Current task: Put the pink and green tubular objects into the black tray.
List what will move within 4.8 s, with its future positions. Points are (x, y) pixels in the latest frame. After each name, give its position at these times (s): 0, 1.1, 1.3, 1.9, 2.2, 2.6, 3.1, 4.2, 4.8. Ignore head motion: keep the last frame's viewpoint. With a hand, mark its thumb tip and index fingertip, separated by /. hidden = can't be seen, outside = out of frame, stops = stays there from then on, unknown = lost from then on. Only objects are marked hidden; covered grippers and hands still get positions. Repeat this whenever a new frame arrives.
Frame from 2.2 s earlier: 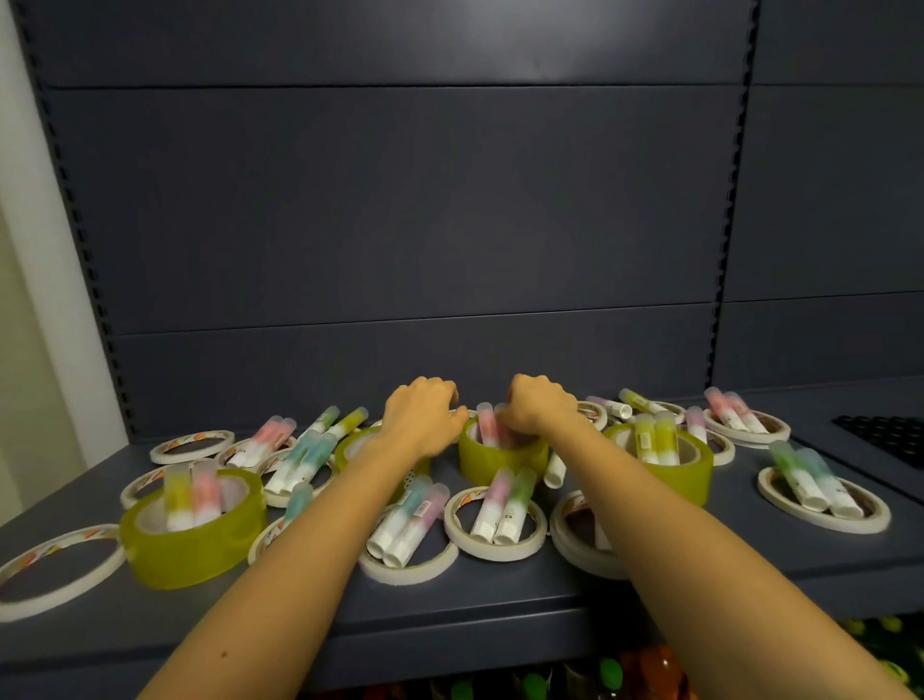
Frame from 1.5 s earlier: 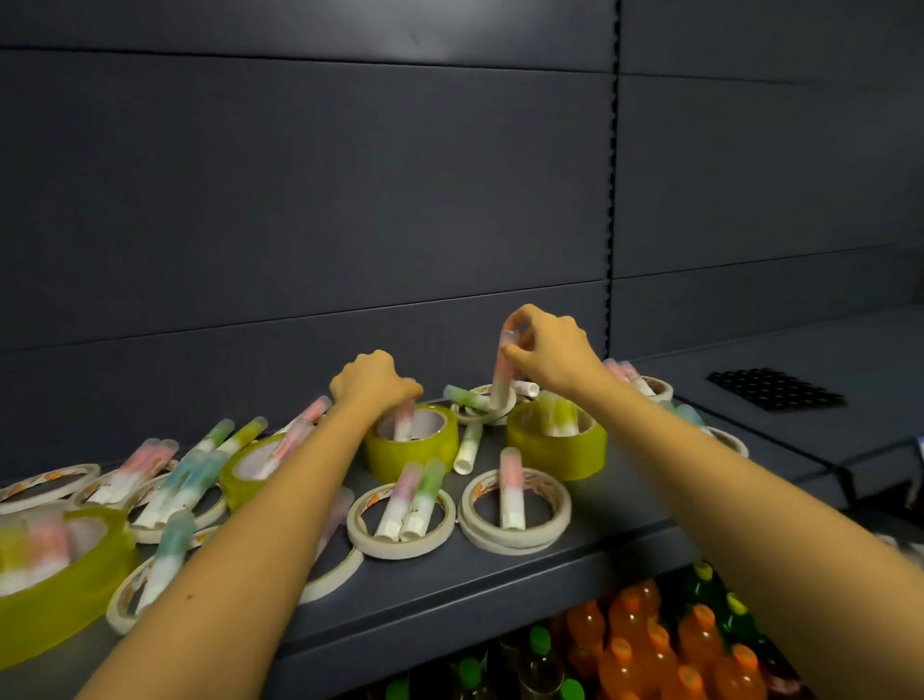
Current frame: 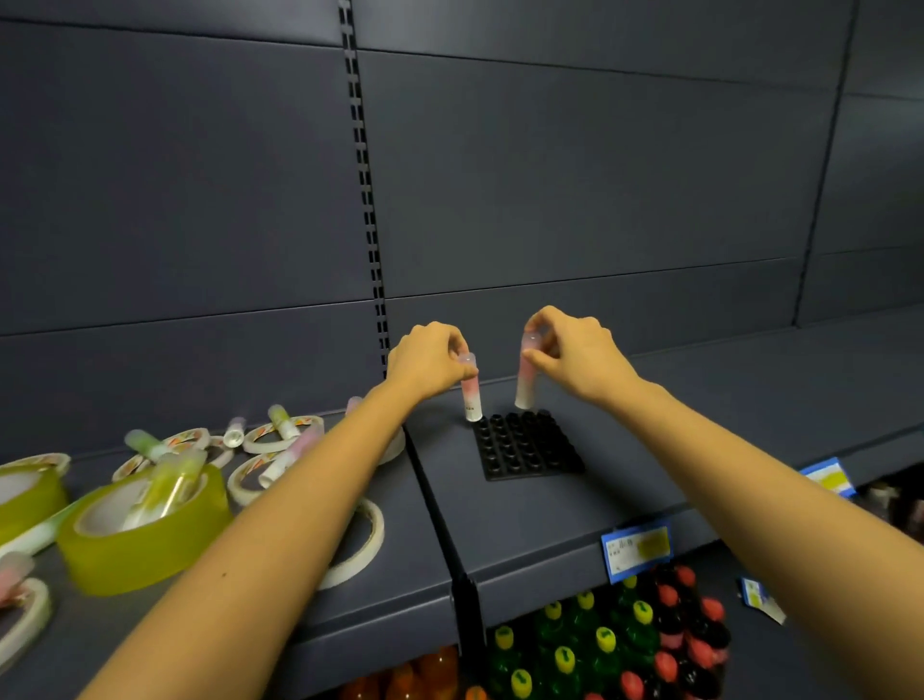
pink and white tube: (527, 372) (500, 391) stops
pink and white tube: (351, 423) (351, 423) (351, 423) (351, 423) (351, 423) (351, 423) (377, 429) (519, 375) (515, 388)
pink and white tube: (369, 426) (369, 426) (369, 426) (369, 426) (369, 426) (371, 424) (404, 357) (542, 358) (536, 372)
left hand: (476, 368)/(467, 357) (490, 358)/(468, 352) (448, 332)/(429, 337) (325, 374)/(316, 377) (300, 391)/(290, 392) (312, 392)/(304, 392) (391, 403)/(357, 419) (524, 362)/(515, 348) (523, 352)/(504, 356)
right hand: (527, 346)/(528, 328) (489, 371)/(490, 355) (483, 340)/(503, 365) (404, 376)/(402, 371) (362, 400)/(386, 383) (356, 388)/(362, 389) (397, 319)/(400, 311) (530, 333)/(528, 323) (522, 348)/(520, 339)

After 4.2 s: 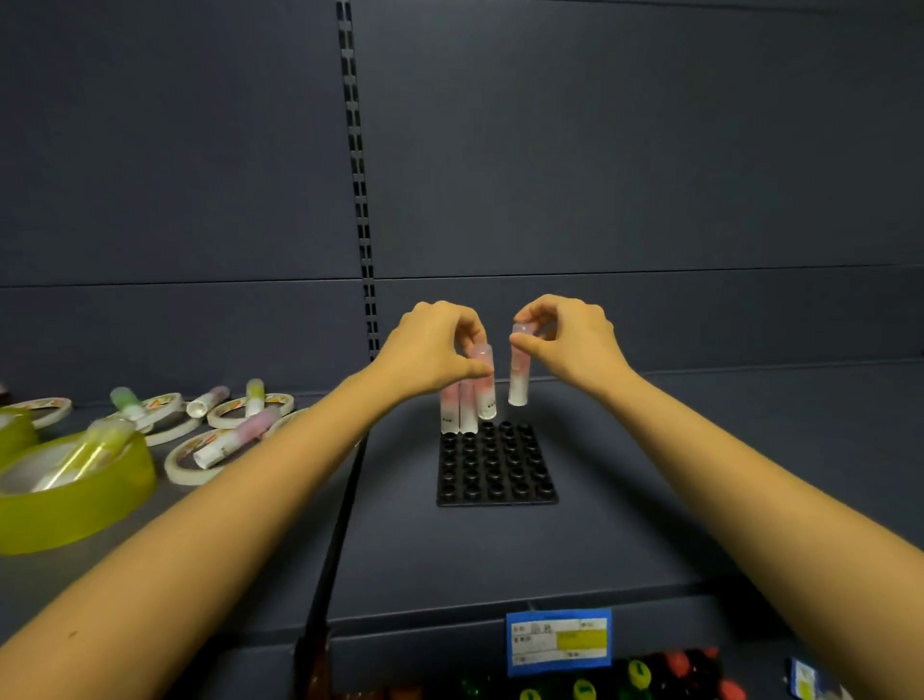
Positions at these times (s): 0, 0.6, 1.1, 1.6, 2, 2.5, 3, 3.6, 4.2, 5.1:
pink and white tube: (520, 367) (512, 381) (508, 389) stops
green and white tube: (212, 511) (212, 511) (212, 511) (212, 511) (212, 511) (212, 511) (227, 515) (319, 422) (427, 394) (445, 402)
teal and white tube: (233, 516) (233, 516) (233, 516) (233, 516) (233, 516) (240, 522) (301, 441) (452, 433) (536, 384) (526, 397)
left hand: (494, 369)/(484, 351) (501, 356)/(484, 357) (470, 325)/(469, 310) (346, 336)/(348, 332) (220, 392)/(218, 403) (193, 439)/(189, 456) (270, 487)/(228, 483) (342, 386)/(328, 385) (446, 371)/(425, 357) (456, 377)/(440, 363)
right hand: (512, 334)/(515, 322) (503, 351)/(505, 339) (497, 358)/(503, 347) (486, 338)/(506, 355) (349, 385)/(354, 388) (230, 478)/(288, 478) (305, 377)/(326, 390) (465, 378)/(475, 382) (537, 350)/(548, 344) (499, 344)/(517, 344)

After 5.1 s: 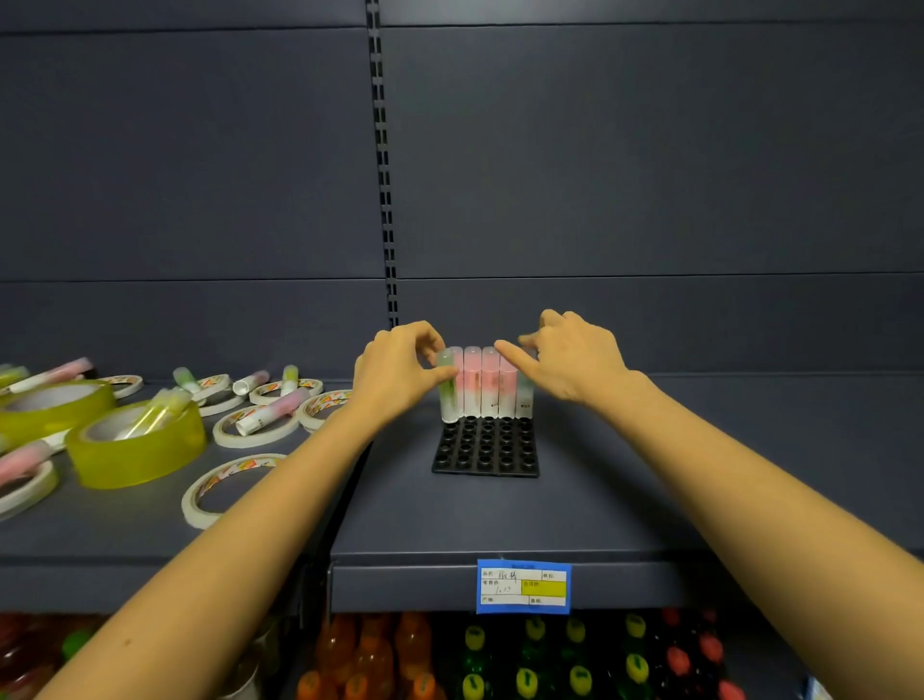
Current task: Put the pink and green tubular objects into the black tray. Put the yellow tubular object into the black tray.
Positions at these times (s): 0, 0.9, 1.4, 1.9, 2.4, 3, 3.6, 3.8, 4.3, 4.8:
yellow and white tube: (144, 416) (144, 416) (144, 416) (146, 416) (148, 365) (346, 380) (463, 388) (469, 391) stops
yellow and white tube: (167, 411) (167, 411) (167, 411) (164, 401) (220, 375) (428, 374) (509, 382) (507, 382) (492, 391) (487, 390)
left hand: (458, 365)/(444, 352) (328, 352)/(327, 345) (89, 381)/(96, 387) (135, 394)/(113, 407) (152, 343)/(135, 351) (348, 369)/(335, 353) (473, 373)/(464, 356) (480, 372)/(469, 360) (480, 352)/(468, 347) (379, 332)/(376, 339)
right hand: (497, 336)/(518, 339) (403, 333)/(403, 318) (161, 379)/(196, 379) (142, 364)/(164, 360) (199, 338)/(222, 326) (414, 339)/(431, 322) (497, 354)/(505, 338) (498, 353)/(504, 338) (482, 360)/(491, 344) (471, 328)/(479, 338)

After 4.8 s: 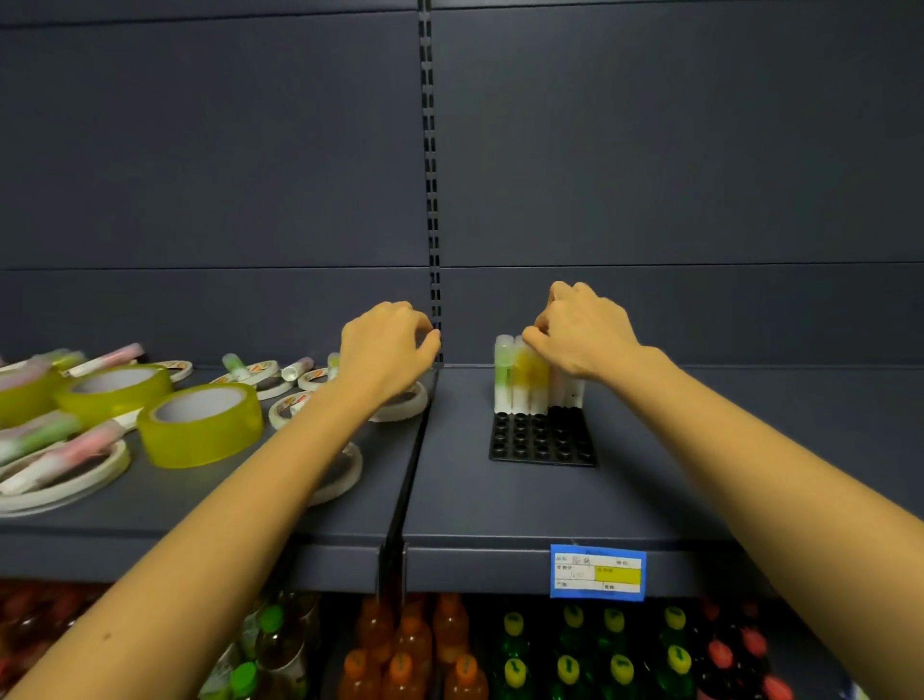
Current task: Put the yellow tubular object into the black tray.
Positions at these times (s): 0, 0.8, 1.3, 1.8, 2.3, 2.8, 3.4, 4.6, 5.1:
green and white tube: (36, 439) (36, 439) (36, 439) (45, 408) (55, 368) (343, 366) (549, 383) (559, 374) (559, 374)
pink and white tube: (62, 458) (62, 458) (91, 457) (47, 411) (151, 380) (451, 374) (626, 383) (579, 376) (579, 376)
left hand: (435, 319)/(430, 326) (64, 334)/(67, 351) outside (76, 423)/(52, 409) (64, 340)/(49, 344) (349, 342)/(336, 335) (559, 359)/(549, 348) (507, 326)/(500, 319) (307, 331)/(303, 337)
right hand: (527, 316)/(531, 326) (128, 370)/(142, 369) (73, 418)/(123, 396) (34, 358)/(77, 344) (146, 336)/(174, 317) (446, 331)/(462, 320) (630, 353)/(632, 338) (563, 334)/(577, 337) (411, 336)/(415, 324)

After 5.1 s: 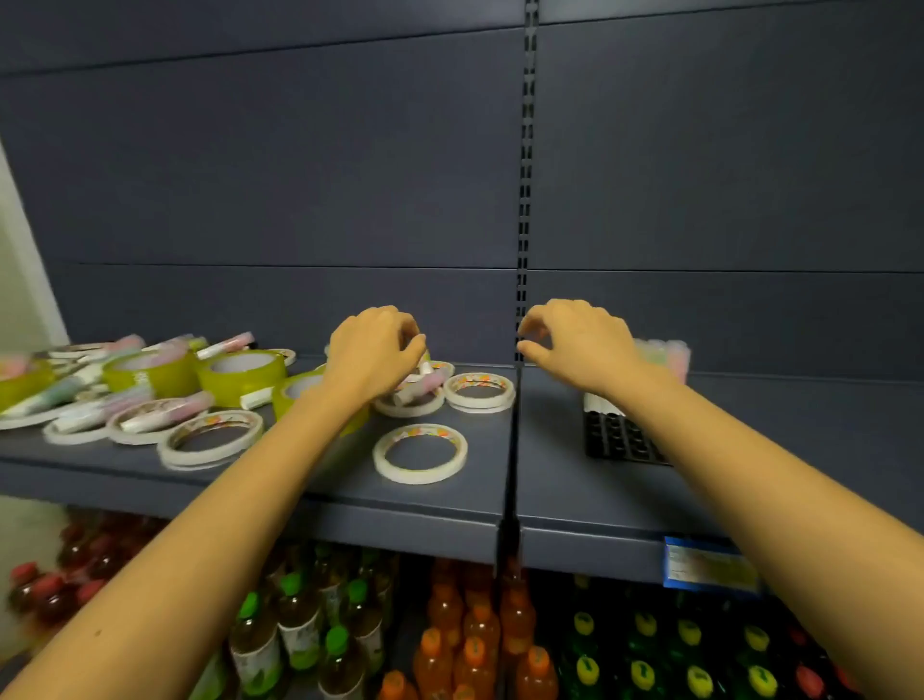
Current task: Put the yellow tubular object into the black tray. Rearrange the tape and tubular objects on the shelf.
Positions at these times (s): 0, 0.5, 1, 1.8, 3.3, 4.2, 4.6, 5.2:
lilac-pink and white tube: (419, 387) (419, 387) (408, 394) (504, 350) hidden (595, 374) stops
wide yellow tape roll: (306, 398) (306, 398) (306, 398) (335, 354) (640, 364) (875, 454) stops
left hand: (421, 325)/(414, 331) (286, 323)/(284, 330) (255, 335)/(258, 341) (331, 335)/(303, 350) (602, 335)/(585, 355) (838, 386)/(806, 433) (599, 400)/(567, 405) (407, 419)/(351, 454)
right hand: (518, 334)/(518, 322) (405, 352)/(426, 353) (393, 377)/(434, 347) (487, 329)/(519, 305) (747, 370)/(742, 357) outside (763, 408)/(737, 394) (525, 405)/(515, 403)

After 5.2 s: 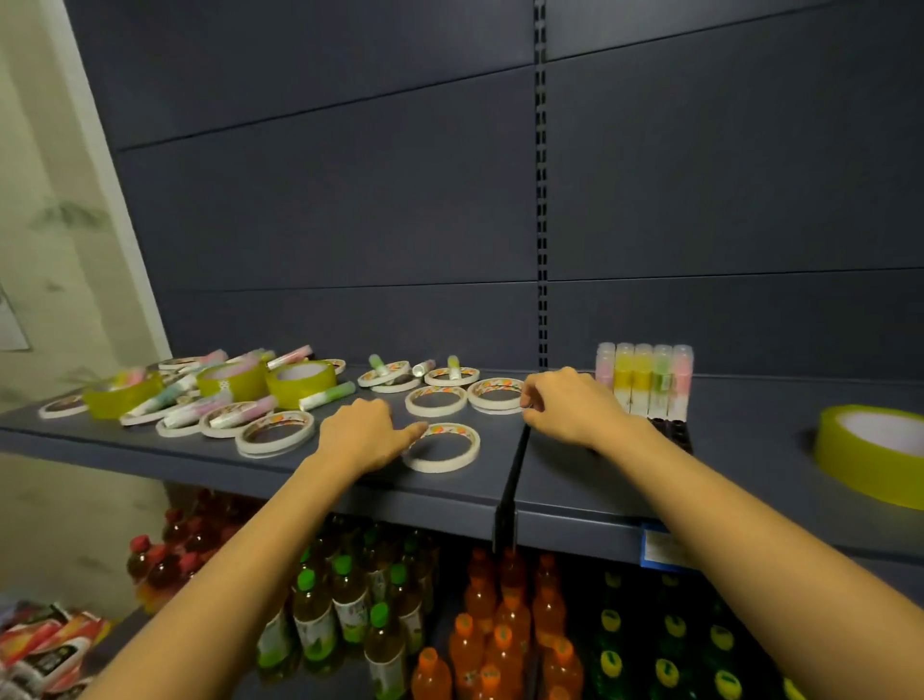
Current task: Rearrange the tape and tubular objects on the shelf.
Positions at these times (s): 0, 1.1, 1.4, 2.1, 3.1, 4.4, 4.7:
thin white tape roll: (440, 447) (417, 358) (477, 351) outside outside outside hidden
thin white tape roll: (498, 393) (492, 366) (551, 381) outside outside outside hidden
left hand: (427, 417)/(380, 445) (400, 345)/(379, 364) (462, 336)/(441, 359) (866, 413)/(815, 439) outside (805, 505)/(740, 508) (572, 546)/(525, 553)
right hand: (529, 405)/(522, 403) (520, 351)/(541, 355) (594, 359)/(610, 363) outside outside outside/(886, 453) (731, 487)/(692, 472)

